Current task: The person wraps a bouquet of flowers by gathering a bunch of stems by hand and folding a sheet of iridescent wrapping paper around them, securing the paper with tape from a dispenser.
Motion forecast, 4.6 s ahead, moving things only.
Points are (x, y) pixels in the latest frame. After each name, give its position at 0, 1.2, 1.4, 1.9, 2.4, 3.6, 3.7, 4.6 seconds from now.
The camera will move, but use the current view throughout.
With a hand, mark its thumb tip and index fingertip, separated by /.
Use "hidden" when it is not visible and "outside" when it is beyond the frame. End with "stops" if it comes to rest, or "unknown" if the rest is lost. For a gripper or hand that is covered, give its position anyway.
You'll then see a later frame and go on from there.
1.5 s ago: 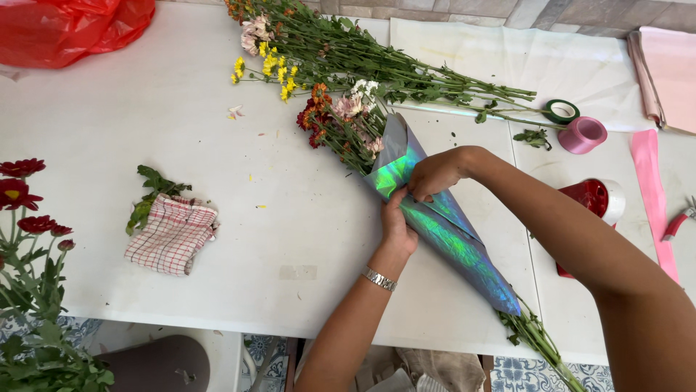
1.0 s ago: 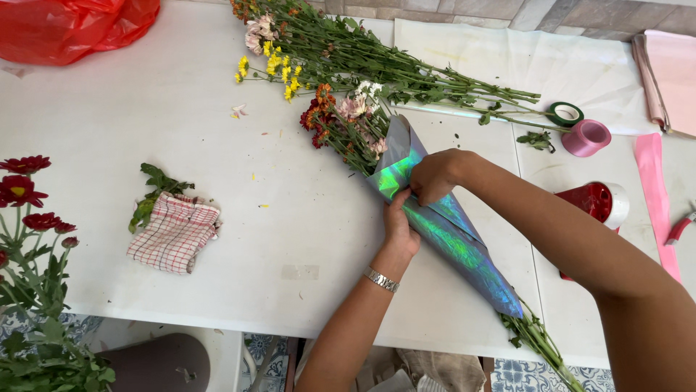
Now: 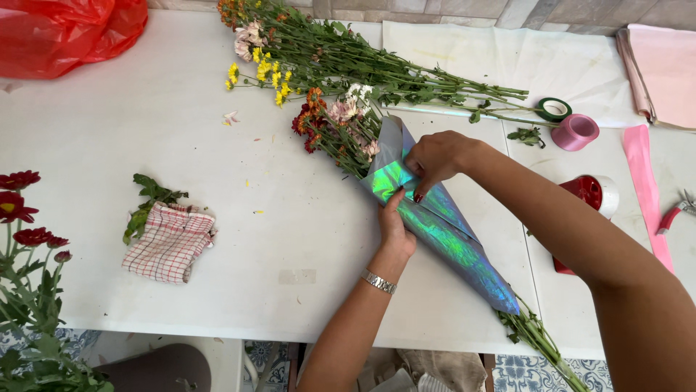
flower bouquet in iridescent wrapping paper: (424, 213) (412, 193) (412, 193) (411, 192) (416, 197) (418, 195) stops
right hand: (417, 200)/(428, 178) (412, 240)/(409, 200) (417, 245)/(416, 210) (407, 233)/(408, 191) (438, 252)/(434, 223) (625, 237)/(615, 246) (625, 238)/(614, 246) (628, 263)/(632, 276)

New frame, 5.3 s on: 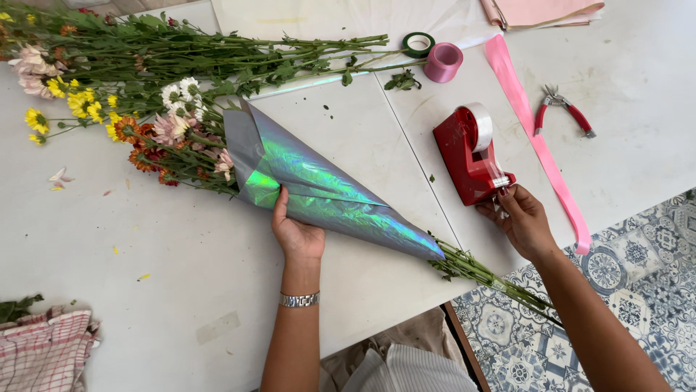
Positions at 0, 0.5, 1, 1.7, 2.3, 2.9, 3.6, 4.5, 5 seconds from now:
flower bouquet in iridescent wrapping paper: (308, 191) (305, 190) (309, 191) (312, 208) (307, 206) (303, 204) (275, 192) stops
left hand: (280, 185)/(289, 181) (279, 186)/(289, 179) (280, 189)/(283, 181) (281, 183)/(274, 181) (278, 183)/(273, 182) (271, 186)/(276, 181) (243, 191)/(249, 180) (252, 189)/(248, 182) (247, 191)/(247, 186)
right hand: (499, 190)/(498, 200) (504, 202)/(505, 213) (427, 245)/(417, 245) (361, 233)/(374, 222) (354, 222)/(362, 217) (346, 228)/(356, 198) (349, 175)/(338, 174) (330, 210)/(324, 213) (332, 234)/(333, 243)

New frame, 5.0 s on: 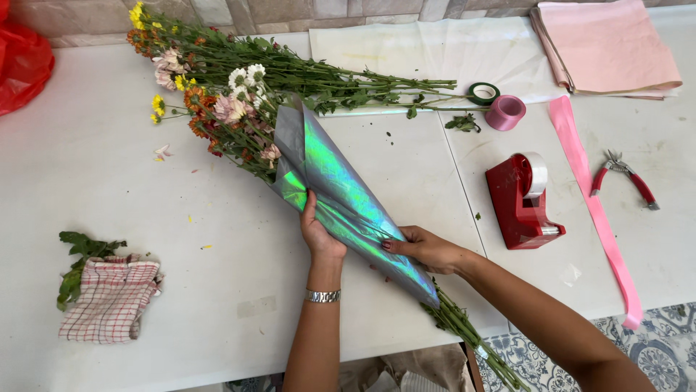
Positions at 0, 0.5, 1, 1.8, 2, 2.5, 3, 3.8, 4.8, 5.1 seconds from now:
flower bouquet in iridescent wrapping paper: (338, 199) (334, 199) (337, 204) (332, 203) (337, 193) (355, 195) (357, 198) (354, 197) stops
left hand: (312, 191)/(311, 187) (306, 193)/(308, 187) (298, 182)/(291, 179) (300, 191)/(301, 179) (331, 185)/(310, 174) (334, 187)/(324, 179) (331, 192)/(325, 184) (335, 194)/(324, 185) stops
right hand: (379, 244)/(378, 254) (388, 236)/(388, 251) (379, 243)/(377, 246) (365, 243)/(360, 222) (363, 241)/(360, 215) (385, 244)/(381, 217) (561, 214)/(563, 219) (554, 214)/(554, 224) (558, 237)/(566, 250) (558, 244)/(564, 254)

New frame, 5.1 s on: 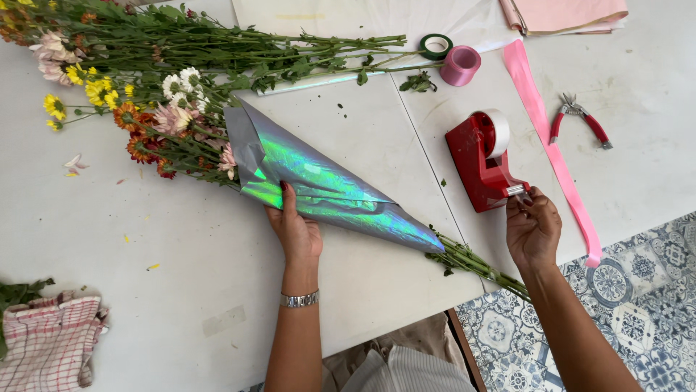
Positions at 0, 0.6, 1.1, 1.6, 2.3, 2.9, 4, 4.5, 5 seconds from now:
flower bouquet in iridescent wrapping paper: (309, 183) (312, 184) (314, 190) (335, 199) (341, 201) (342, 200) (330, 198) (319, 186) (308, 185)
left hand: (284, 185)/(271, 179) (287, 185)/(274, 180) (289, 188)/(278, 176) (314, 186)/(296, 177) (314, 189)/(302, 179) (315, 188)/(303, 180) (312, 184)/(289, 167) (313, 186)/(278, 161) (308, 181)/(276, 165)
right hand: (525, 203)/(532, 213) (513, 201)/(516, 214) (542, 227)/(540, 232) (344, 203)/(341, 207) (322, 201)/(331, 197) (317, 203)/(325, 189) (314, 169)/(326, 148) (320, 189)/(321, 168) (336, 240)/(326, 191)

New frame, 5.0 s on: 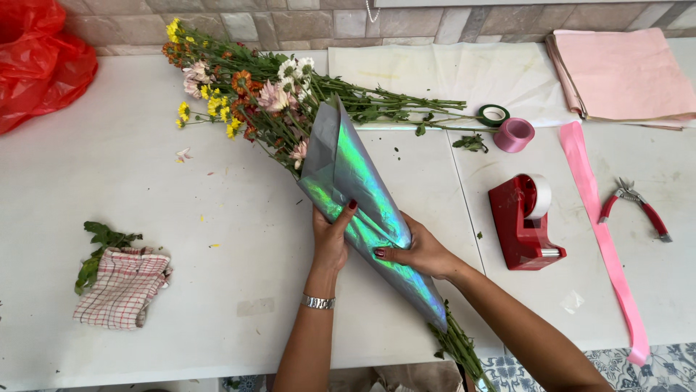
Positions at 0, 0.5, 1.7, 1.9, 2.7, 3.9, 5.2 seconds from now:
flower bouquet in iridescent wrapping paper: (358, 203) (358, 201) (330, 194) (328, 194) (335, 199) (333, 202) (348, 171)
left hand: (358, 199)/(335, 182) (352, 196)/(343, 192) (340, 192)/(334, 187) (329, 193)/(334, 190) (298, 170)/(294, 163) (311, 181)/(311, 174) (345, 167)/(332, 162)
right hand: (370, 253)/(371, 212) (371, 255)/(371, 214) (378, 248)/(360, 214) (362, 271)/(353, 232) (389, 284)/(381, 260) (386, 298)/(379, 270) (398, 231)/(380, 221)

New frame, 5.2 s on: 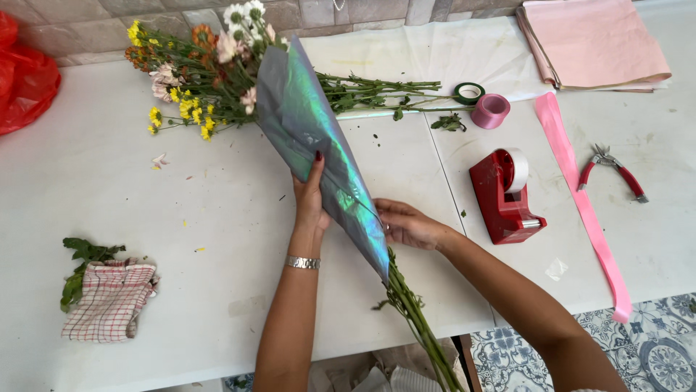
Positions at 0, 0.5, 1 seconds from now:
flower bouquet in iridescent wrapping paper: (324, 158) (337, 145) (330, 156)
left hand: (320, 154)/(308, 150) (352, 151)/(334, 143) (348, 169)/(317, 154)
right hand: (379, 213)/(363, 205) (359, 203)/(357, 191) (375, 234)/(376, 195)

